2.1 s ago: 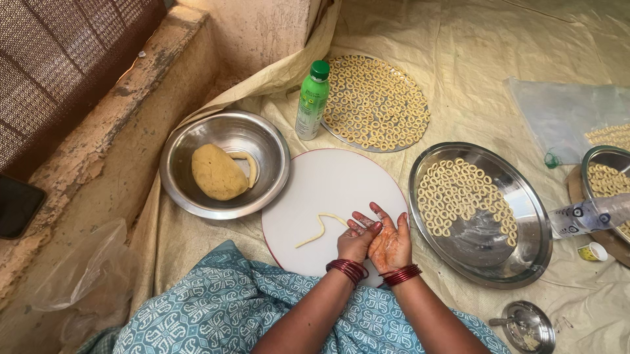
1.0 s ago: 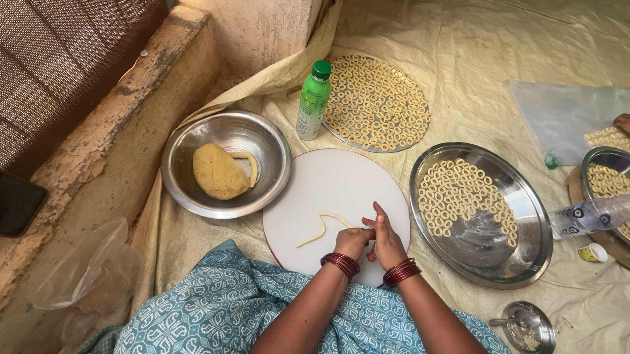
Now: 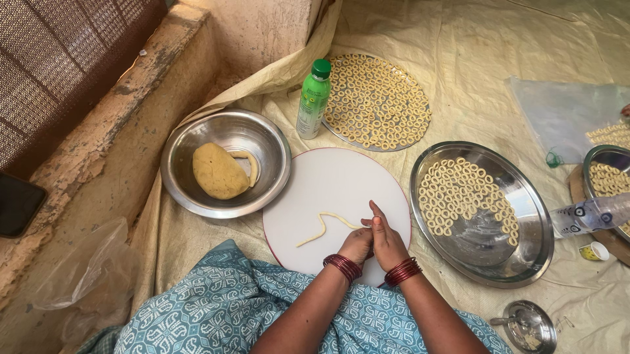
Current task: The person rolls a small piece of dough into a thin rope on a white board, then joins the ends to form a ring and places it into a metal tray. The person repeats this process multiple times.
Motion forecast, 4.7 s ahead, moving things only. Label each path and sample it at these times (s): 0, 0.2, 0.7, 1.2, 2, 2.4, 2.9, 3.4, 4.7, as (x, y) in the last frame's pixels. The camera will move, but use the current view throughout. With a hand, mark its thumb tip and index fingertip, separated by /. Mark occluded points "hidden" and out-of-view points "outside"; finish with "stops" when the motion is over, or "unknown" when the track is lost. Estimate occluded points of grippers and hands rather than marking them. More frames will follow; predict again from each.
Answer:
left hand: (376, 227)/(379, 238) (377, 229)/(379, 238) (374, 229)/(378, 239) (363, 226)/(373, 230) (381, 232)/(381, 232) (386, 233)/(374, 236) (384, 232)/(373, 235) (382, 230)/(377, 231) (368, 221)/(375, 231)
right hand: (378, 216)/(372, 202) (378, 216)/(372, 202) (377, 217)/(371, 203) (381, 215)/(376, 212) (400, 203)/(395, 224) (404, 202)/(401, 225) (400, 210)/(391, 215) (396, 212)/(389, 212) (392, 211)/(389, 213)

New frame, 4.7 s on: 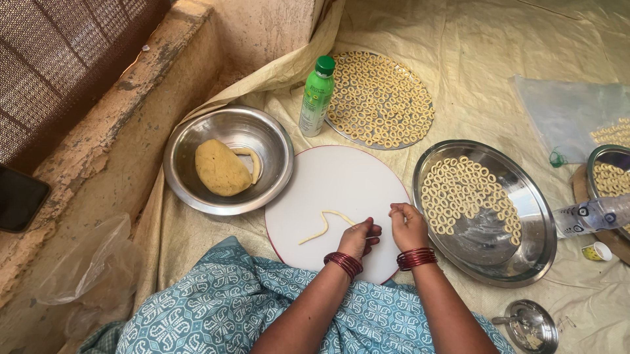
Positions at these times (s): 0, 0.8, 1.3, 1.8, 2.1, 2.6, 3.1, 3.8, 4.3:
left hand: (371, 219)/(377, 229) (370, 225)/(376, 226) (378, 230)/(376, 227) stops
right hand: (395, 209)/(392, 211) (398, 211)/(394, 209) (386, 215)/(390, 212) (391, 212)/(390, 209) (390, 212)/(389, 211) (402, 210)/(395, 216) (405, 209)/(396, 215) (384, 217)/(385, 211) (393, 211)/(397, 210)

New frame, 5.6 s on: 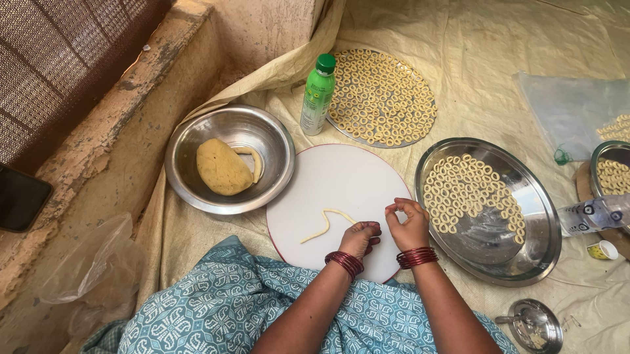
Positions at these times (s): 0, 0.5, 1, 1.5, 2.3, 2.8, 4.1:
right hand: (389, 211)/(389, 211) (389, 214)/(393, 213) (389, 217)/(393, 217) (389, 209)/(390, 212) (388, 204)/(388, 209) (399, 199)/(400, 224) (400, 197)/(393, 219)

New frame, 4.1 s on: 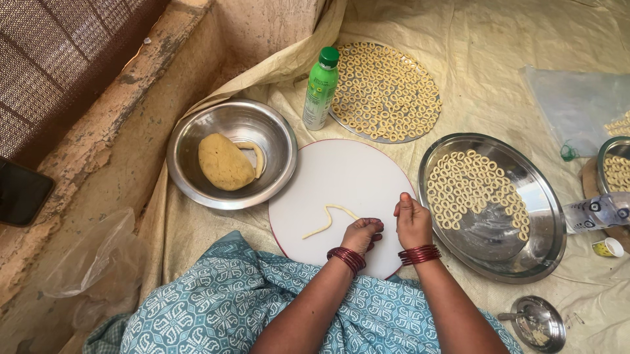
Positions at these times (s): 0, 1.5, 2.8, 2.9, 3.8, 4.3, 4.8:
right hand: (403, 194)/(396, 216) (396, 221)/(383, 200) (399, 215)/(390, 210) (399, 215)/(390, 207) (393, 204)/(391, 201) (396, 193)/(396, 211) (391, 201)/(391, 208)

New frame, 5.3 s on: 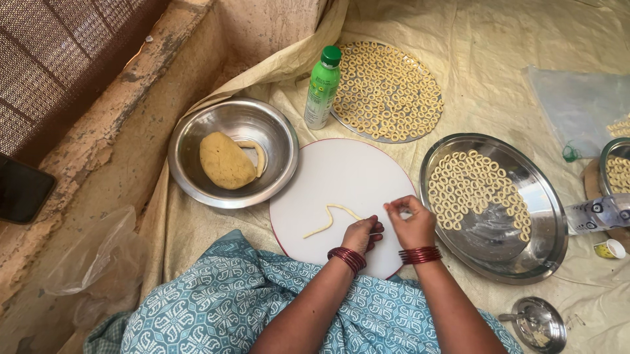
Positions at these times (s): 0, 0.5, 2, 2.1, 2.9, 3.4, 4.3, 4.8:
thin dough rope: (330, 213) (330, 213) (330, 213) (330, 213) (330, 213) (330, 213) (339, 212) (342, 210)
left hand: (376, 217)/(379, 224) (383, 226)/(382, 224) (375, 216)/(378, 226) (374, 215)/(378, 226) (384, 222)/(375, 227) (378, 224)/(378, 224) (331, 223)/(319, 217) (331, 201)/(330, 201)
right hand: (387, 207)/(394, 207) (393, 206)/(393, 204) (383, 223)/(383, 217) (384, 223)/(382, 217) (386, 225)/(383, 218) (390, 215)/(388, 210) (426, 193)/(422, 193) (426, 197)/(421, 197)

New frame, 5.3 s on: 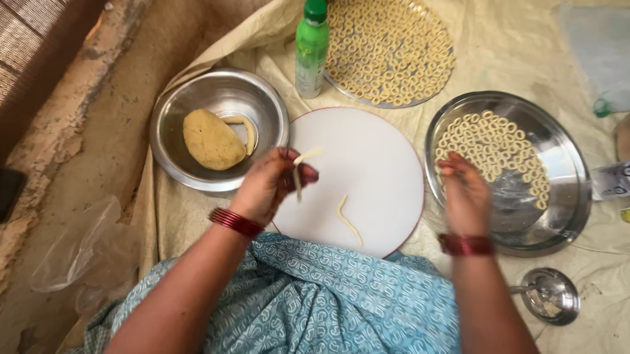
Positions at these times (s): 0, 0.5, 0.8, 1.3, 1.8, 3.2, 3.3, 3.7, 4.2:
thin dough rope: (299, 162) (344, 217) (334, 237) (327, 229) (307, 211) (319, 191) stops
left hand: (291, 159)/(299, 157) (335, 222)/(339, 216) (324, 245)/(323, 238) (321, 227)/(321, 225) (298, 211)/(303, 207) (287, 199)/(297, 190) (283, 199)/(292, 192) (281, 199)/(288, 193) (280, 191)/(285, 183)
right hand: (444, 169)/(443, 165) (435, 167)/(431, 164) (439, 170)/(435, 165) (441, 165)/(435, 159) (447, 163)/(439, 161) (402, 191)/(397, 184) (379, 201)/(378, 190) (344, 243)/(356, 211) (361, 244)/(369, 219)

